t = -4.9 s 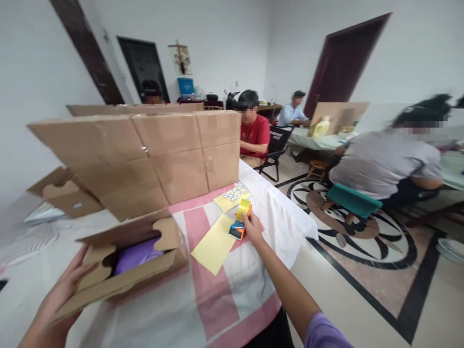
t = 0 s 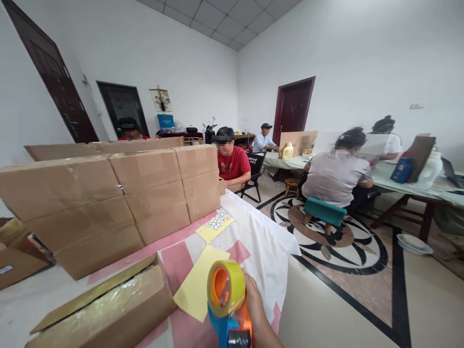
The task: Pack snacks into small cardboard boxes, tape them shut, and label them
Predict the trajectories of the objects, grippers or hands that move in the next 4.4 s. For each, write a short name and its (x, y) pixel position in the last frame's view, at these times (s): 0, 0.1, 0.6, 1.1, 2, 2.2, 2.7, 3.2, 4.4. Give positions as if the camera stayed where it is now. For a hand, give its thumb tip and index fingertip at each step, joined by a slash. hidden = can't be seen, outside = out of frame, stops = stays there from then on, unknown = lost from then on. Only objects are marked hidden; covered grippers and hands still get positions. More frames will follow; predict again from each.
orange and blue tape dispenser with yellow roll: (228, 304) (224, 299) (216, 248) (222, 234) stops
strip of clear tape: hidden hidden hidden hidden (141, 265) (137, 264) (132, 273) (133, 275) hidden
right hand: (239, 270)/(234, 276) (238, 270)/(234, 276) (220, 230)/(217, 237) (223, 231)/(230, 224) (145, 267)/(146, 274) (140, 248)/(144, 253) (124, 264)/(110, 259) (140, 265)/(113, 252) (228, 212)/(225, 211)

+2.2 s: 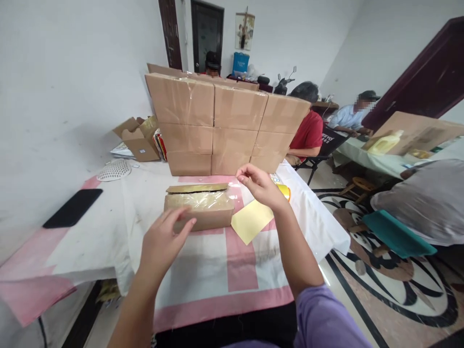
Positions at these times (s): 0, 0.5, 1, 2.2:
strip of clear tape: (233, 187) (221, 191) (213, 192) hidden
left hand: (194, 219)/(189, 208) (205, 210)/(203, 191) (205, 214)/(211, 195) (214, 216)/(226, 200)
right hand: (239, 176)/(238, 181) (218, 181)/(209, 174) (218, 188)/(204, 170) (282, 182)/(278, 180)

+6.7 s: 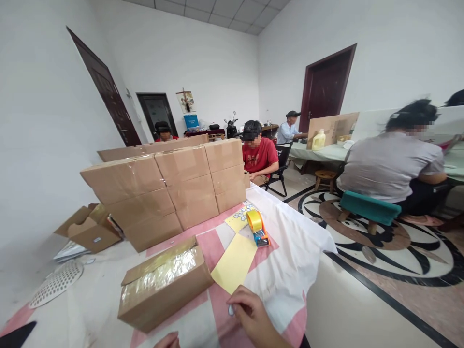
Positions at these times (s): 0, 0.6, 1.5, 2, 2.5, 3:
small cardboard box with taped flaps: (165, 283) (165, 283) (168, 273) (168, 272) (167, 271) (171, 269)
small white label with blue border: (231, 310) (229, 285) (205, 256) (205, 260) (203, 261) (204, 264)
right hand: (231, 304)/(226, 308) (228, 281)/(227, 282) (205, 254)/(205, 250) (205, 258)/(204, 256) (208, 256)/(205, 258) (203, 261)/(203, 259)

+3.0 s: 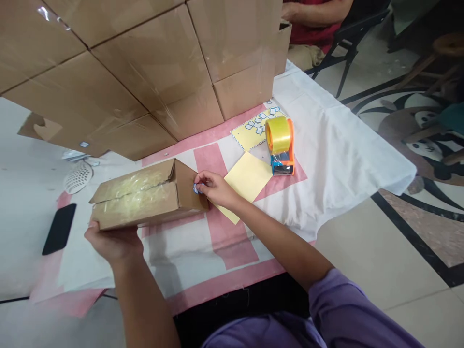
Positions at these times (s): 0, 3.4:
left hand: (100, 220)/(111, 200) (105, 209)/(112, 194)

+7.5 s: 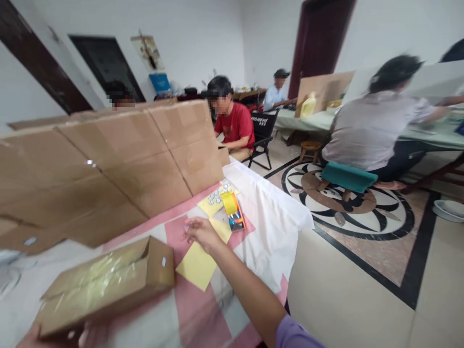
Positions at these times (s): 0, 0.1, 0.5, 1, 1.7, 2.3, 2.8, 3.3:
right hand: (180, 233)/(184, 227) (174, 239)/(173, 235) unknown

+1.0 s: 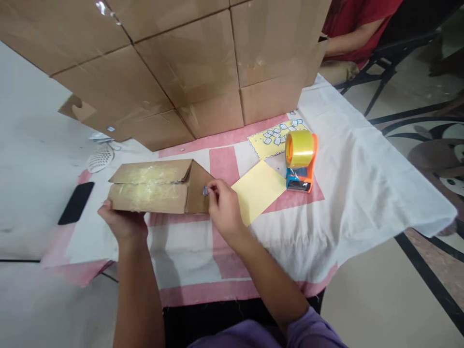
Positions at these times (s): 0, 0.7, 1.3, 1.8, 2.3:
right hand: (212, 190)/(207, 190) (208, 191)/(206, 190) (206, 193)/(199, 194) (207, 196)/(199, 189) (206, 201)/(202, 188)

